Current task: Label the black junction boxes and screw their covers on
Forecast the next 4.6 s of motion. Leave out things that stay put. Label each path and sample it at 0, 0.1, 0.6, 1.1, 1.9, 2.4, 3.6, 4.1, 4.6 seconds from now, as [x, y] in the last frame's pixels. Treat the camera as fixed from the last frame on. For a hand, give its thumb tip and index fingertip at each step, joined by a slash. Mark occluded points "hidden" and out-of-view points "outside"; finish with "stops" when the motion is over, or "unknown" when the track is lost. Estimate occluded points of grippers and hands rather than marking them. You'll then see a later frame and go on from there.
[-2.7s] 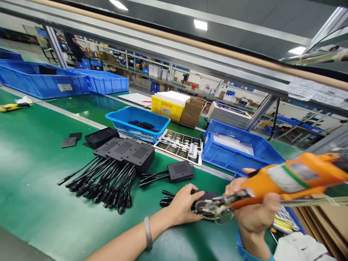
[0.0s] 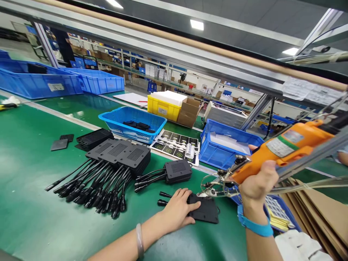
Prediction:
orange electric screwdriver: [269, 154] [263, 156] [243, 162] [295, 167] [260, 186] [271, 151] hidden [254, 173] [248, 183]
right hand: [272, 159]/[248, 150] [262, 161]/[241, 152] [239, 165]/[227, 162] [298, 176]/[266, 158] [250, 193]/[235, 177] [264, 158]/[240, 149] unknown

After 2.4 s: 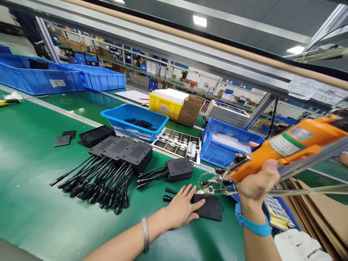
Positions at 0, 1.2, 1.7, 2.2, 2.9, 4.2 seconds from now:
orange electric screwdriver: [275, 151] hidden [256, 172] [250, 182] [264, 155] [264, 156]
black junction box with cables: [207, 207] [208, 206] [204, 203] [204, 203] [180, 163] [182, 183]
black junction box with cables: [180, 167] [180, 167] [180, 167] [180, 167] [180, 167] [182, 187]
left hand: [199, 220]/[206, 201] [200, 220]/[204, 202] [200, 223]/[202, 199] [200, 219]/[201, 199] [182, 168]/[178, 162] [176, 213]/[172, 177]

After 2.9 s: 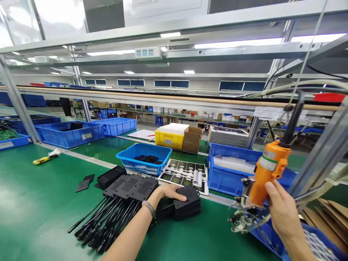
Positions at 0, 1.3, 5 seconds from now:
black junction box with cables: [186, 195] [191, 219] [189, 229]
black junction box with cables: [187, 205] [191, 223] [192, 234]
black junction box with cables: hidden [192, 234] [194, 245]
black junction box with cables: hidden [192, 243] [196, 255]
black junction box with cables: hidden [192, 253] outside
left hand: [188, 200]/[185, 194] outside/[180, 212] outside/[190, 224]
right hand: [265, 182]/[259, 176] outside/[205, 217] unknown

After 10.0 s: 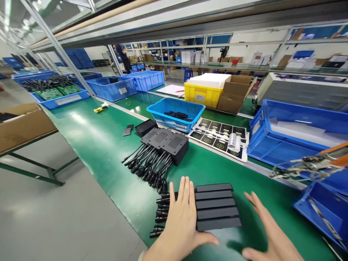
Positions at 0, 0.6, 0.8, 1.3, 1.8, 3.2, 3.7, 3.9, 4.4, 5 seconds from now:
black junction box with cables: [212, 188] [220, 190] [222, 188] [216, 214] [211, 207] [209, 213] [215, 202] [220, 213] [190, 186] [177, 181]
black junction box with cables: [213, 195] [223, 197] [225, 196] [237, 232] [224, 215] [219, 217] [228, 206] [235, 217] [204, 200] [193, 192]
black junction box with cables: [214, 204] [224, 205] [228, 204] [255, 241] [235, 221] [233, 224] [239, 212] [245, 224] [225, 212] [208, 209]
black junction box with cables: [216, 213] [225, 214] [229, 212] [264, 235] [244, 221] [239, 222] [243, 211] [245, 224] [237, 221] [235, 221]
black junction box with cables: [217, 223] [226, 224] [231, 223] [293, 253] [259, 232] [257, 235] [259, 223] [259, 237] [273, 248] [274, 251]
left hand: [219, 245]/[194, 184] [221, 233]/[217, 181] [226, 242]/[230, 184] [220, 211]/[245, 197] [209, 190]/[242, 207] [205, 195]/[233, 212] [216, 190]/[232, 199] [224, 199]/[225, 201] [201, 184]/[198, 179] [184, 179]/[183, 171]
right hand: [237, 237]/[250, 192] [229, 230]/[233, 187] [233, 229]/[232, 185] outside/[274, 196] unknown

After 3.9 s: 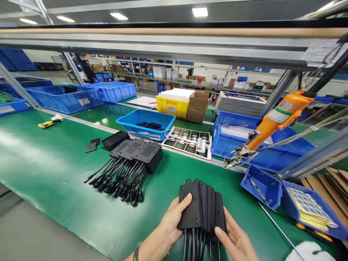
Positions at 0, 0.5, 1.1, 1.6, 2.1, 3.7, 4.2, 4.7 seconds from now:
black junction box with cables: [190, 205] [163, 189] [152, 187] [160, 201] [163, 202] [165, 203] [162, 199] [162, 199]
black junction box with cables: [202, 205] [177, 198] [167, 194] [167, 194] [182, 212] stops
black junction box with cables: [208, 207] [194, 203] [181, 205] [204, 218] stops
black junction box with cables: [212, 210] [207, 211] [206, 212] [227, 220] [230, 224] [228, 228] stops
black junction box with cables: [219, 215] [231, 223] [231, 223] [231, 223] [253, 233] [252, 237] [252, 229] [252, 229]
rolled white label sheet: [201, 145] [201, 145] [201, 145] [201, 145] [201, 145] [201, 145] [202, 144] [200, 160]
left hand: [192, 192]/[195, 195] [173, 184]/[171, 181] [157, 183]/[157, 177] [165, 192]/[164, 180] [175, 245]/[176, 189] [175, 244]/[183, 191] [206, 152]/[204, 145] [198, 162]/[200, 157]
right hand: [218, 225]/[218, 203] [239, 234]/[242, 213] [167, 245]/[181, 209] [224, 239]/[220, 211] [241, 245]/[246, 213] [234, 252]/[228, 225] unknown

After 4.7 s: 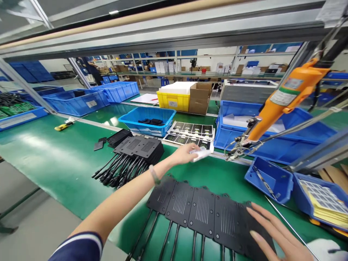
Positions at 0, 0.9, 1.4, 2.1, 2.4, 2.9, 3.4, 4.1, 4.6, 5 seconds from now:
rolled white label sheet: [201, 154] [212, 188] [207, 189] [207, 190] [208, 189] [213, 179] [209, 169] stops
small label sticker: hidden hidden hidden hidden hidden [220, 201] [230, 242] [230, 243] [229, 242] hidden
small label sticker: hidden hidden hidden hidden hidden [221, 188] [233, 227] [235, 230] [253, 228] [266, 257]
left hand: [197, 156]/[200, 150] [207, 188]/[210, 188] [205, 186]/[208, 187] [210, 197]/[208, 184] [209, 194]/[207, 180] [200, 182]/[208, 173] outside/[224, 239] outside/[231, 245] outside/[232, 244] outside/[235, 237]
right hand: [256, 235]/[247, 212] [211, 188]/[211, 187] [214, 187]/[213, 188] [212, 190]/[209, 186] [213, 190]/[209, 186] [223, 197]/[224, 192] [235, 233]/[236, 230] [235, 234]/[239, 235] [257, 235]/[256, 232] [268, 248]/outside

